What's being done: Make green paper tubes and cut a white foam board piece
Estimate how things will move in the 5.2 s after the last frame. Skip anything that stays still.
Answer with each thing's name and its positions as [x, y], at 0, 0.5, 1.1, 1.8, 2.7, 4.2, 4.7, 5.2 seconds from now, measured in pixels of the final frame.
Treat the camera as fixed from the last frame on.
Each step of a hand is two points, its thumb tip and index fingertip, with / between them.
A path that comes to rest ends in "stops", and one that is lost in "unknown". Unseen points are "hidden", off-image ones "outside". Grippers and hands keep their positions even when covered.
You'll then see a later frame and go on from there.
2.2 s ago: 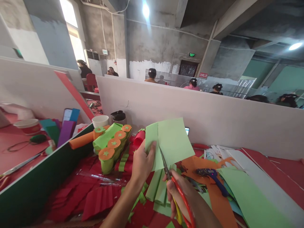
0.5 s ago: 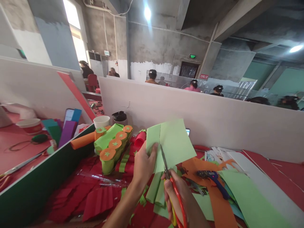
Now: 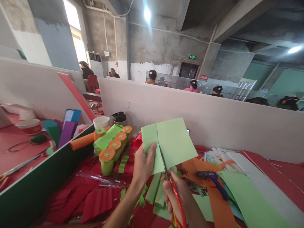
red and yellow scissors: [170, 179] [169, 179] [172, 180] [170, 178] [173, 179] [175, 177] [178, 175] [178, 174]
light green paper sheet: [175, 142] [174, 141] [177, 143] [174, 142] [178, 143] [180, 145] [184, 149] [182, 149]
light green paper strip: [152, 149] [151, 148] [154, 149] [151, 149] [156, 150] [160, 154] [164, 156] [164, 157]
left hand: [156, 145]/[156, 146] [155, 144]/[156, 148] [158, 146]/[159, 150] [156, 144]/[157, 145] [160, 146]/[161, 149] [164, 147]/[166, 154] [169, 150]/[168, 159] [169, 150]/[169, 157]
right hand: [159, 181]/[160, 180] [161, 180]/[159, 180] [163, 181]/[163, 178] [161, 180]/[170, 176] [168, 182]/[171, 174] [167, 176]/[172, 174] [175, 174]/[175, 173] [170, 171]/[175, 172]

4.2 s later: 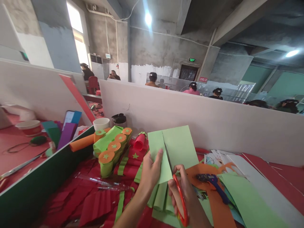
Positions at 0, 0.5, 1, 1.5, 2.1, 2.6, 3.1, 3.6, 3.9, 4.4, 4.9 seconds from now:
red and yellow scissors: [175, 179] [178, 178] [178, 177] [181, 175] [185, 173] [187, 173] [186, 172] [189, 171] [190, 171] [192, 172] [198, 170]
light green paper strip: [159, 156] [163, 159] [164, 159] [168, 163] [172, 166] [172, 165] [173, 167] [175, 168] [176, 169] [177, 171] [173, 168]
left hand: [164, 150]/[165, 156] [168, 152]/[168, 161] [169, 153]/[169, 160] [173, 155]/[173, 162] [177, 158]/[178, 165] [177, 157]/[178, 162] [178, 158]/[178, 159] [181, 160]/[181, 165] [182, 161]/[182, 167] [184, 162]/[184, 166] [179, 159]/[179, 166]
right hand: [166, 179]/[172, 176] [174, 177]/[174, 176] [170, 174]/[175, 174] [175, 171]/[178, 174] [183, 171]/[180, 170] [185, 170]/[180, 168] [181, 169]/[179, 169] [186, 167]/[183, 166] [189, 167]/[184, 166] [191, 165]/[185, 165] [198, 164]/[192, 167]

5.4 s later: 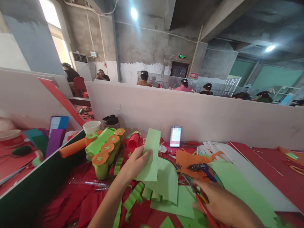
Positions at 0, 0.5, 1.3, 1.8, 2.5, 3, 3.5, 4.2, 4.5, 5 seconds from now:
red and yellow scissors: [197, 191] [192, 216] [190, 209] stops
light green paper sheet: [167, 179] [167, 179] [167, 179] [163, 177] [161, 150] [166, 168] [174, 188] [171, 189] [168, 188] [170, 182]
light green paper strip: [150, 155] [156, 166] [173, 174] [202, 167] [192, 205] [166, 205] stops
left hand: [154, 151]/[153, 157] [161, 162]/[161, 159] [167, 165]/[167, 166] [147, 169]/[146, 165] [146, 151]/[150, 140] [149, 149]/[151, 149] [165, 165]/[166, 164] [168, 167]/[171, 161] [169, 166]/[170, 160] [168, 164]/[169, 157]
right hand: [197, 202]/[192, 189] outside/[200, 224] [172, 170]/[169, 167] [195, 158]/[190, 157] [187, 201]/[186, 201] [187, 169]/[182, 175] [177, 165]/[172, 161] [180, 169]/[170, 166] [178, 168]/[169, 160] [172, 169]/[169, 158]

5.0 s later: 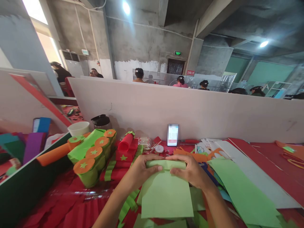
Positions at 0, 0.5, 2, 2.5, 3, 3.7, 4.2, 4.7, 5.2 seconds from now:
light green paper sheet: [166, 189] [167, 192] [168, 193] [164, 186] [164, 177] [164, 177] [166, 167] [168, 160] [169, 160]
left hand: [164, 166]/[166, 159] [165, 170]/[167, 160] [165, 170]/[169, 162] [161, 165]/[168, 158] [163, 161]/[163, 152] [161, 164]/[160, 157] [162, 163]/[160, 156] [164, 160]/[161, 155] [164, 159]/[162, 155]
right hand: [169, 172]/[166, 160] [169, 168]/[166, 161] [169, 166]/[165, 162] [170, 166]/[166, 158] [175, 159]/[171, 158] [171, 161]/[169, 157] [173, 160]/[171, 155] [174, 159]/[172, 153] [176, 159]/[174, 153]

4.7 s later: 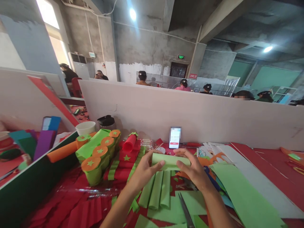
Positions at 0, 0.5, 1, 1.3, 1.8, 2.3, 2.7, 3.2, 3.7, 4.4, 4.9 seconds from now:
light green paper sheet: [171, 162] [171, 162] [175, 160] [172, 163] [171, 165] [181, 165] [185, 166] [182, 168] [181, 169] [180, 163] [178, 162]
left hand: [166, 161]/[164, 157] [167, 160]/[165, 157] [162, 159]/[167, 153] [159, 169]/[166, 165] [158, 173]/[164, 168] [167, 162]/[168, 171] [170, 162]/[168, 175] [166, 168]/[169, 173] [164, 170]/[167, 175] [166, 160]/[165, 169] [162, 160]/[163, 165]
right hand: [176, 161]/[175, 155] [178, 161]/[176, 155] [184, 156]/[182, 152] [185, 156]/[179, 153] [190, 164]/[183, 158] [190, 168]/[185, 161] [191, 166]/[189, 162] [189, 167]/[185, 163] [188, 167]/[185, 162] [190, 167]/[186, 158] [188, 164]/[185, 157]

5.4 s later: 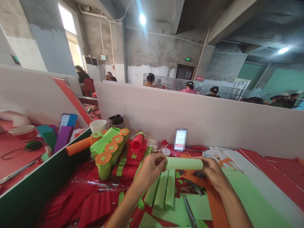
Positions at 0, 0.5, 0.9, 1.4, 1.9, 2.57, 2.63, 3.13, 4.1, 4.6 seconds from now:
light green paper sheet: [184, 163] [184, 163] [186, 163] [186, 164] [188, 165] [194, 164] [193, 165] [191, 167] [201, 178] [199, 172]
left hand: [167, 161]/[169, 167] [167, 162]/[168, 167] [174, 161]/[171, 167] [174, 162]/[170, 168] [176, 164]/[173, 169] [179, 167]/[182, 162] [180, 169]/[184, 162] [174, 170]/[185, 171] [191, 182]/[200, 175] [189, 175]/[194, 161]
right hand: [194, 166]/[191, 159] [194, 166]/[191, 160] [195, 166]/[193, 160] [196, 166]/[194, 159] [196, 166]/[195, 159] [198, 165]/[197, 162] [198, 165]/[196, 162] [193, 167]/[191, 161] unknown

